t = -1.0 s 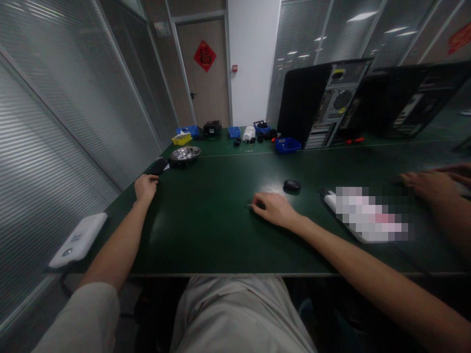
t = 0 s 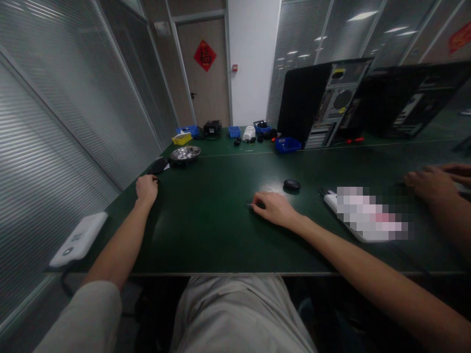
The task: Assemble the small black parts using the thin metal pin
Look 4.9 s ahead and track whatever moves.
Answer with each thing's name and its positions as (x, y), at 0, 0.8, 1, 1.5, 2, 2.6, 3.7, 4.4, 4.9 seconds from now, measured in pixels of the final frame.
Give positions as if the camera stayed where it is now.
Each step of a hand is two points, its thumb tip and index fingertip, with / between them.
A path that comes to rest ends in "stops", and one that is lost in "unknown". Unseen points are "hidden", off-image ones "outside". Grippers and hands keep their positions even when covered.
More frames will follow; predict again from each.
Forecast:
thin metal pin tool with black handle: (258, 204) (258, 205) (258, 204) (254, 209) (253, 210) (252, 210) (250, 209) (255, 208) (257, 208)
small black part: hidden (161, 182) (187, 178) (236, 209) (238, 210) (239, 209) (240, 209) (237, 209) (232, 208)
left hand: (157, 181)/(157, 179) (162, 181)/(160, 181) (188, 179)/(186, 179) (236, 214)/(238, 206) (235, 213)/(239, 210) (235, 213)/(240, 209) (239, 212)/(244, 209) (232, 212)/(247, 207) (231, 212)/(240, 207)
right hand: (253, 207)/(256, 206) (253, 207)/(255, 206) (254, 207)/(255, 206) (249, 211)/(250, 211) (247, 212)/(249, 211) (246, 212)/(248, 211) (244, 210)/(246, 210) (251, 211)/(253, 210) (252, 210)/(254, 209)

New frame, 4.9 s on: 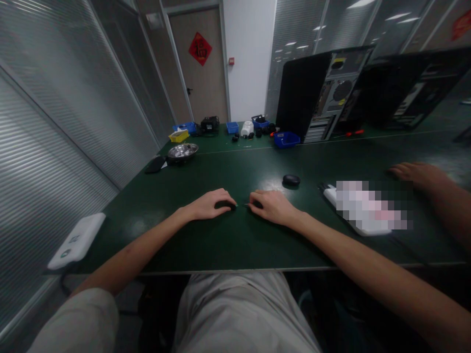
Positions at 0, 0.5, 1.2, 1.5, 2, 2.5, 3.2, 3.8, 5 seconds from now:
small black part: (230, 205) (221, 191) hidden hidden hidden hidden hidden hidden hidden
small black part: hidden hidden hidden hidden hidden (161, 178) (238, 206) stops
left hand: (230, 209)/(238, 204) (219, 194)/(226, 188) (152, 179)/(152, 177) (152, 180)/(153, 177) (152, 180)/(152, 180) (163, 177)/(159, 178) (238, 210)/(237, 202) (238, 209)/(240, 206) (237, 209)/(240, 206)

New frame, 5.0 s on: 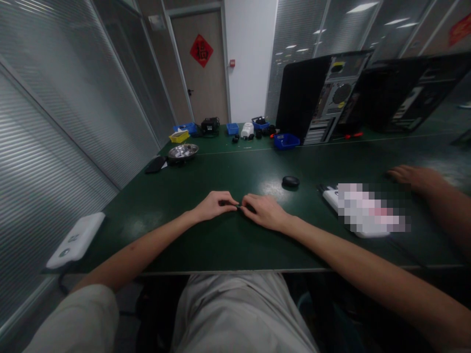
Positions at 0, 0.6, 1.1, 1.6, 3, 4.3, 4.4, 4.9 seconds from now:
thin metal pin tool with black handle: (249, 207) (253, 204) (258, 201) (258, 202) (258, 201) (258, 202) (258, 202) (254, 207)
small black part: (238, 207) (238, 206) (236, 206) (222, 190) hidden hidden hidden hidden
small black part: hidden hidden hidden hidden hidden (176, 174) (201, 178) (239, 207)
left hand: (237, 210)/(240, 207) (237, 210)/(245, 202) (236, 210)/(243, 207) (218, 194)/(225, 188) (144, 182)/(144, 179) (176, 174)/(175, 173) (199, 179)/(198, 178) (238, 210)/(239, 205)
right hand: (244, 210)/(245, 208) (247, 205)/(248, 204) (254, 205)/(256, 204) (254, 203)/(256, 202) (253, 203)/(256, 203) (253, 203)/(256, 203) (252, 203)/(255, 203) (248, 209)/(250, 209)

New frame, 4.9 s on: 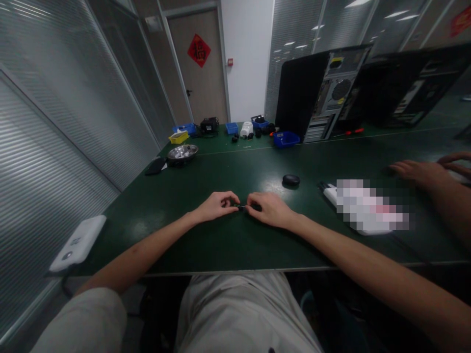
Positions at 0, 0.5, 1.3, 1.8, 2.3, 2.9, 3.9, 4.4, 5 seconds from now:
left hand: (238, 210)/(239, 204) (239, 209)/(241, 206) (238, 210)/(241, 206) (238, 209)/(243, 203) (237, 211)/(248, 203) (238, 207)/(246, 204) (151, 184)/(150, 182) (147, 183)/(149, 181) (147, 183)/(148, 183)
right hand: (248, 208)/(250, 208) (249, 208)/(251, 208) (246, 209)/(247, 208) (244, 206)/(245, 205) (253, 203)/(255, 203) stops

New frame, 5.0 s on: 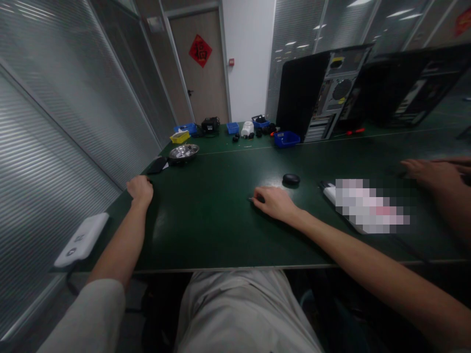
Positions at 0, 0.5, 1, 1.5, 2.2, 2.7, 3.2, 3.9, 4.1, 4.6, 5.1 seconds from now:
thin metal pin tool with black handle: (258, 199) (258, 199) (258, 200) (255, 201) (253, 204) (252, 204) (254, 204) (252, 205) (250, 205) (255, 201) (260, 196)
small black part: hidden hidden (159, 179) (241, 204) stops
left hand: (149, 182)/(150, 181) (148, 182)/(147, 182) (159, 177)/(157, 177) (240, 208)/(237, 204) (238, 207)/(241, 203) (238, 207)/(241, 204) (237, 207)/(241, 204) (238, 208)/(241, 204) (238, 208)/(241, 204) (237, 207)/(247, 200) (237, 208)/(245, 203)
right hand: (254, 200)/(256, 200) (254, 201)/(257, 200) (253, 201)/(257, 201) (249, 202)/(252, 202) (248, 206)/(250, 205) (246, 206)/(248, 205) (249, 205)/(251, 205) (247, 206)/(249, 206) (245, 206)/(247, 205) (248, 203)/(249, 202) (255, 198)/(259, 199)

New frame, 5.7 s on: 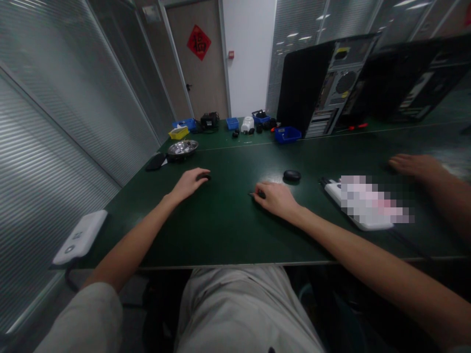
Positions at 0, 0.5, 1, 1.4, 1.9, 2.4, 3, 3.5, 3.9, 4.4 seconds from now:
small black part: hidden hidden hidden hidden hidden hidden (177, 170) (239, 199) stops
left hand: (206, 180)/(210, 173) (155, 177)/(155, 174) (154, 176)/(155, 175) (154, 176)/(154, 176) (154, 177)/(154, 175) (154, 177)/(154, 176) (177, 170)/(175, 169) (238, 203)/(237, 199) stops
right hand: (254, 196)/(257, 196) (255, 195)/(258, 196) (254, 195)/(258, 196) (255, 196)/(258, 196) (255, 196)/(258, 196) (254, 195)/(258, 196) (254, 196)/(258, 196) (250, 200)/(252, 199) stops

